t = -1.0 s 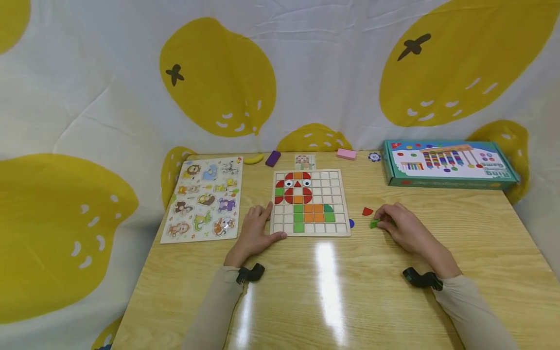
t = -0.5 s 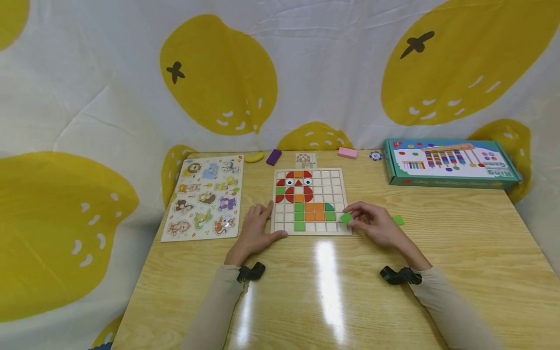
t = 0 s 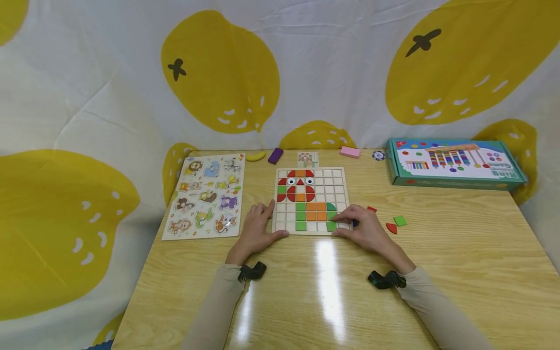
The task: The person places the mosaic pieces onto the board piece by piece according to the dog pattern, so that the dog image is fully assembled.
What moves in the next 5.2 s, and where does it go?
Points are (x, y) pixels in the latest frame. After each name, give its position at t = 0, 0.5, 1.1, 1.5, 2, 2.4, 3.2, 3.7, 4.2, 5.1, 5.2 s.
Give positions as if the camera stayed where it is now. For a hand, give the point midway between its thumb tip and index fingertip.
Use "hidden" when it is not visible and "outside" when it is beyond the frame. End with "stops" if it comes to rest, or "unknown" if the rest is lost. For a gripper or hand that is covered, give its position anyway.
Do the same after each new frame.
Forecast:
red quarter-circle mosaic tile: (372, 209) (372, 209) (371, 210) (368, 210) (370, 205) (350, 183) (318, 179) stops
green square mosaic tile: (400, 221) (400, 221) (400, 221) (400, 221) (400, 221) (400, 221) (400, 221) (400, 221) (400, 221) (353, 185) (343, 186)
right hand: (333, 229) (337, 227) (372, 212) (368, 210) (369, 206) (349, 184) (317, 181) (327, 180) (401, 215) (354, 188) (345, 186)

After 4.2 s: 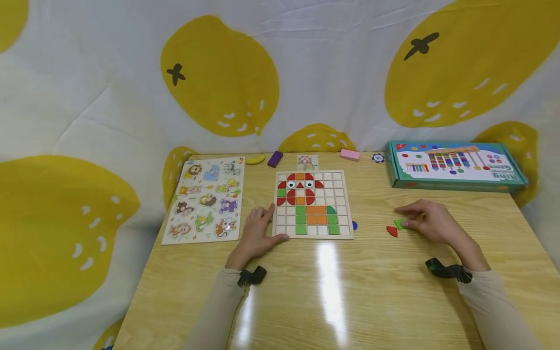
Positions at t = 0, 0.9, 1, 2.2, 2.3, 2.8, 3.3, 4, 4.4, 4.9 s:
green square mosaic tile: (400, 224) (352, 188) (343, 189) (319, 192) stops
red quarter-circle mosaic tile: (392, 231) (392, 231) (392, 231) (392, 231) (392, 231) (392, 231) (358, 199) (319, 198) stops
right hand: (401, 217) (354, 190) (345, 189) (364, 204) (380, 213) (395, 232) (361, 200) (320, 200) (322, 200) (347, 211)

